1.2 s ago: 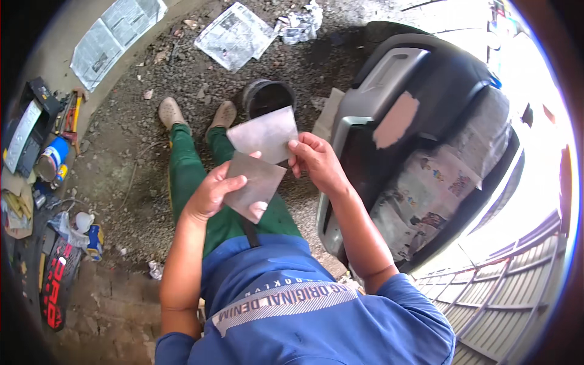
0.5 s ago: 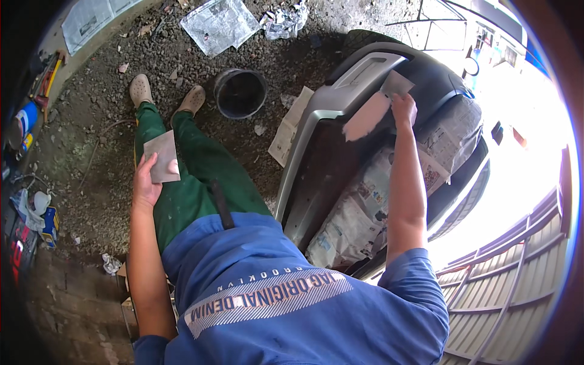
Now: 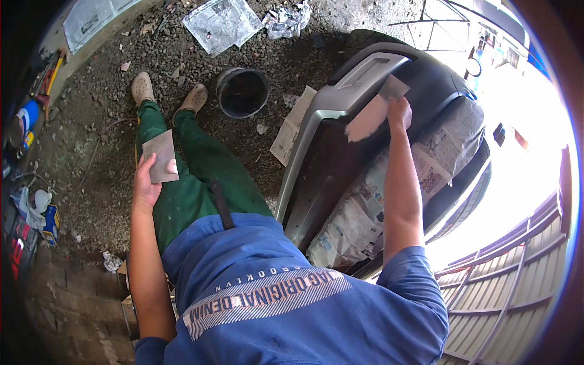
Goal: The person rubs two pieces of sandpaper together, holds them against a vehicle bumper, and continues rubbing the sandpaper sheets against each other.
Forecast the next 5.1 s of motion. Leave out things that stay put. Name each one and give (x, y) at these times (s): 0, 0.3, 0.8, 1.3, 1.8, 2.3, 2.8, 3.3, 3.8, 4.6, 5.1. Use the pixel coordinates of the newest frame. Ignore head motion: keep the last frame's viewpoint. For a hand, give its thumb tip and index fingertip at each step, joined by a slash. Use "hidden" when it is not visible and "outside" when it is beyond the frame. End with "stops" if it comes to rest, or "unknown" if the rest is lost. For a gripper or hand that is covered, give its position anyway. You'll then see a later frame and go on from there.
square metal sheet with a dab of pink filler: (161, 157) (161, 156) (159, 155) (156, 154) (161, 134) (274, 268) (222, 314) (219, 317) (188, 331) (159, 339) (146, 355)
rectangular metal spreader sheet: (393, 89) (388, 95) (376, 105) (349, 124) (299, 157) (308, 267) (255, 304) (207, 311) (184, 335) outside (120, 344)
left hand: (153, 154)/(157, 146) (153, 153)/(157, 144) (152, 152)/(156, 143) (150, 150)/(154, 142) (163, 124)/(172, 114) (288, 272)/(289, 250) (233, 318)/(234, 303) (226, 320)/(226, 311) (201, 337)/(199, 322) (172, 347)/(172, 332) (156, 360)/(157, 353)
right hand: (392, 98)/(396, 102) (387, 104)/(391, 107) (374, 115)/(378, 119) (348, 137)/(351, 141) (304, 179)/(299, 169) (306, 286)/(309, 266) (248, 313)/(251, 302) (206, 317)/(210, 309) (184, 338)/(186, 333) outside (103, 338)/(119, 349)

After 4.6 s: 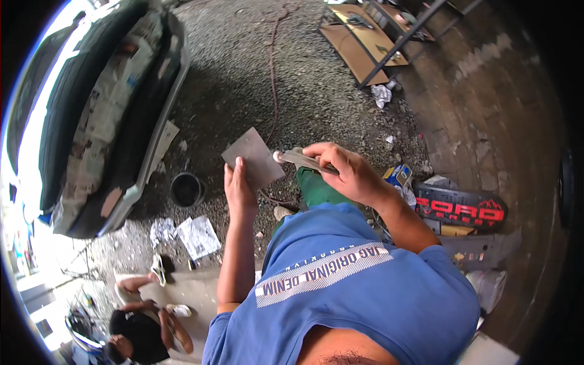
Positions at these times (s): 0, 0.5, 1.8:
square metal sheet with a dab of pink filler: (253, 160) (300, 141) (397, 83)
rectangular metal spreader sheet: (303, 161) (334, 153) (475, 134)
left hand: (238, 158)/(240, 151) (288, 136)/(287, 130) (397, 75)/(389, 77)
right hand: (319, 172)/(321, 163) (342, 171)/(335, 156) (478, 138)/(481, 137)

